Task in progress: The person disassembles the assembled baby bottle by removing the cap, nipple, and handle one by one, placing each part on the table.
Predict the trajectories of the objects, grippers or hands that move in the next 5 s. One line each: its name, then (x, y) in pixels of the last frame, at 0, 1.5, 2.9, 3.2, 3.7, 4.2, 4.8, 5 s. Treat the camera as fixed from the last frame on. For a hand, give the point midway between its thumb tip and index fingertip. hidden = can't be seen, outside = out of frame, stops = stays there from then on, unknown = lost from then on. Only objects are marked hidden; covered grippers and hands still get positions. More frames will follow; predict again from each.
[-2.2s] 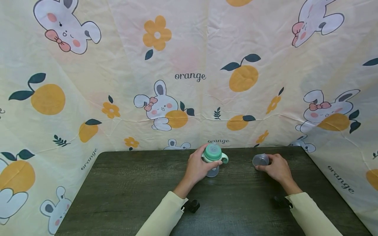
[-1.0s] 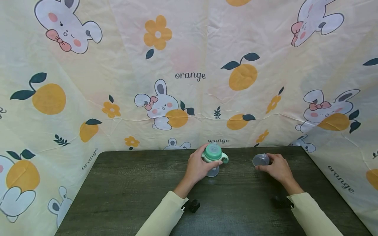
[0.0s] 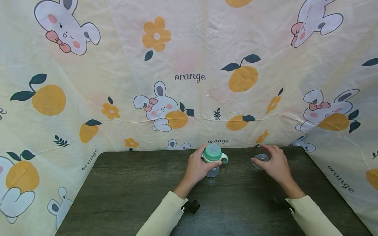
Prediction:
right hand: (257, 152) (218, 151) (210, 151) stops

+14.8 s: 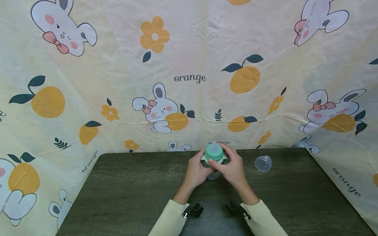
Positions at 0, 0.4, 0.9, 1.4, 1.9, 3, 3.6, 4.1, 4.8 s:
green collar with nipple and straw: (214, 151) (214, 151) (214, 149) (215, 148) (216, 148) (217, 146) (217, 142) (218, 140) (217, 137)
right hand: (212, 152) (212, 151) (213, 149) (212, 148) (214, 148) (215, 146) (215, 143) (216, 141) (216, 137)

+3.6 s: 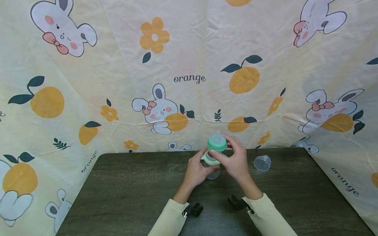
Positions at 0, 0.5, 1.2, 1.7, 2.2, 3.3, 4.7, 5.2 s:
green collar with nipple and straw: (217, 142) (217, 140) (217, 137) (217, 135) (217, 132) (219, 129) (225, 124) (228, 124)
right hand: (215, 143) (216, 141) (215, 137) (215, 135) (215, 133) (216, 129) (223, 125) (225, 124)

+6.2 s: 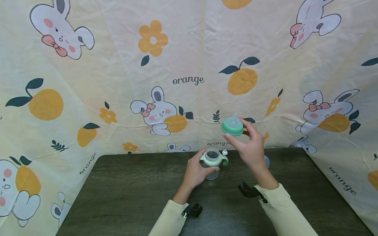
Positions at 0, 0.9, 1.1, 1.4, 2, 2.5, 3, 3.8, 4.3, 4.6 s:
green collar with nipple and straw: (232, 127) (236, 131) (237, 132) (238, 135) (242, 137) (244, 138) (245, 137) (245, 136) (243, 137) (241, 138)
right hand: (230, 127) (234, 132) (234, 133) (236, 135) (240, 137) (243, 138) (243, 137) (244, 136) (242, 137) (241, 137)

